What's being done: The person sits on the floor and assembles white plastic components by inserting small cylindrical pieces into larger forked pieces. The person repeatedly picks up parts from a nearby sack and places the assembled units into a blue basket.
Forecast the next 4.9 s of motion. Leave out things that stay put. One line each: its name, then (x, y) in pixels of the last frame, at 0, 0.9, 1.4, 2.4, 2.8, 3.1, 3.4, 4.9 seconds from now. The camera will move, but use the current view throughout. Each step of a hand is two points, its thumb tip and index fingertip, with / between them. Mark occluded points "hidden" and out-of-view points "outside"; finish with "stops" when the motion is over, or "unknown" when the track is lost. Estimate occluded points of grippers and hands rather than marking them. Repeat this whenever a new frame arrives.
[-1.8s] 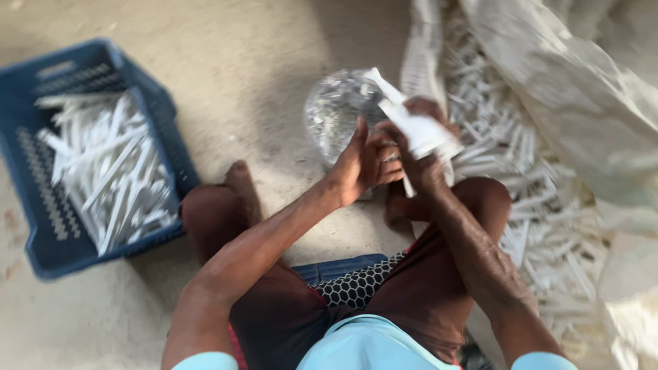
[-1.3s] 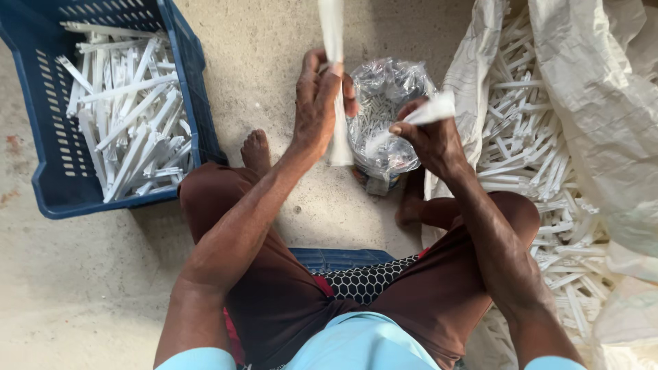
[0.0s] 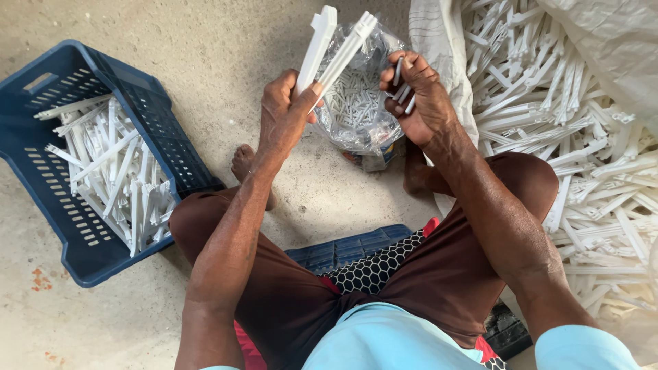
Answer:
white forked plastic piece: (327, 78) (336, 97) (333, 104) (337, 105) (336, 103) (334, 101) (332, 103) (328, 100)
white forked plastic piece: (307, 72) (312, 93) (315, 97) (319, 97) (320, 96) (318, 93) stops
handful of small white cylindrical pins: (403, 90) (398, 64) (394, 74) (400, 78) (399, 77) (403, 73) (396, 75) (395, 74)
left hand: (318, 85)/(317, 86) (322, 104)/(314, 108) (326, 106)/(316, 111) (332, 107)/(320, 110) (331, 105)/(319, 108) (329, 103)/(317, 107) (330, 105)/(317, 107) (327, 102)/(313, 103)
right hand: (406, 61)/(399, 63) (405, 62)/(404, 58) (399, 67)/(403, 70) (408, 62)/(412, 83) (408, 66)/(409, 72) (405, 70)/(408, 68) (403, 70)/(408, 76) (401, 62)/(403, 85)

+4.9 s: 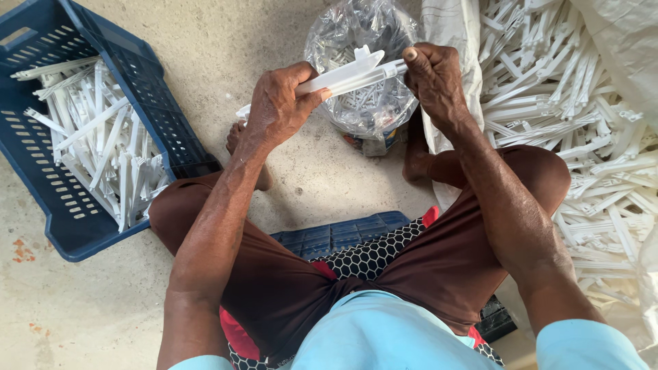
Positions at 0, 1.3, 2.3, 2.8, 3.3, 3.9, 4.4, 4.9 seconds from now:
handful of small white cylindrical pins: (402, 66) (400, 61) (396, 64) (394, 62) (397, 56) (399, 54) (394, 52) (395, 59)
right hand: (410, 53)/(409, 78) (406, 59)/(413, 64) (407, 52)/(409, 78) (399, 51)/(410, 66) (406, 50)/(413, 60) (409, 44)/(411, 71) (399, 53)/(413, 55) (400, 45)/(410, 68)

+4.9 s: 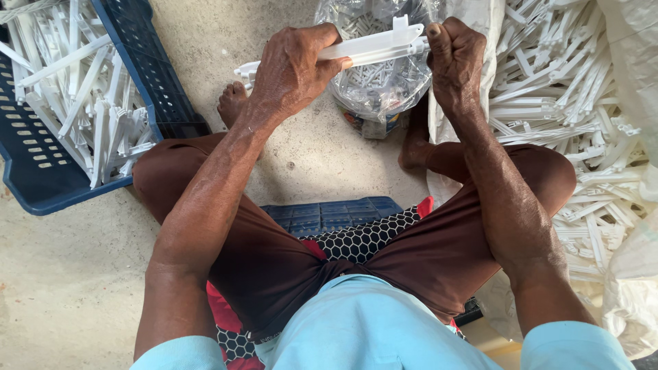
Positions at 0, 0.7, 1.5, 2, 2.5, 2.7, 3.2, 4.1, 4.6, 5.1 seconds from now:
white forked plastic piece: (333, 50) (334, 46) (336, 41) (358, 44) (363, 48) (360, 48) (356, 50) stops
handful of small white cylindrical pins: (425, 43) (479, 102) (453, 56) (451, 30) (451, 32) (442, 38) (436, 39) stops
left hand: (348, 62)/(335, 54) outside (348, 47)/(344, 39) (376, 59)/(372, 38) (373, 65)/(374, 45) stops
right hand: (435, 29)/(437, 56) (477, 78)/(481, 66) (454, 28)/(449, 19) (462, 32)/(463, 29) (454, 30)/(457, 29) (448, 33)/(451, 30) (442, 36)/(448, 34) (452, 31)/(448, 44) (451, 33)/(442, 58) (449, 32)/(445, 53)

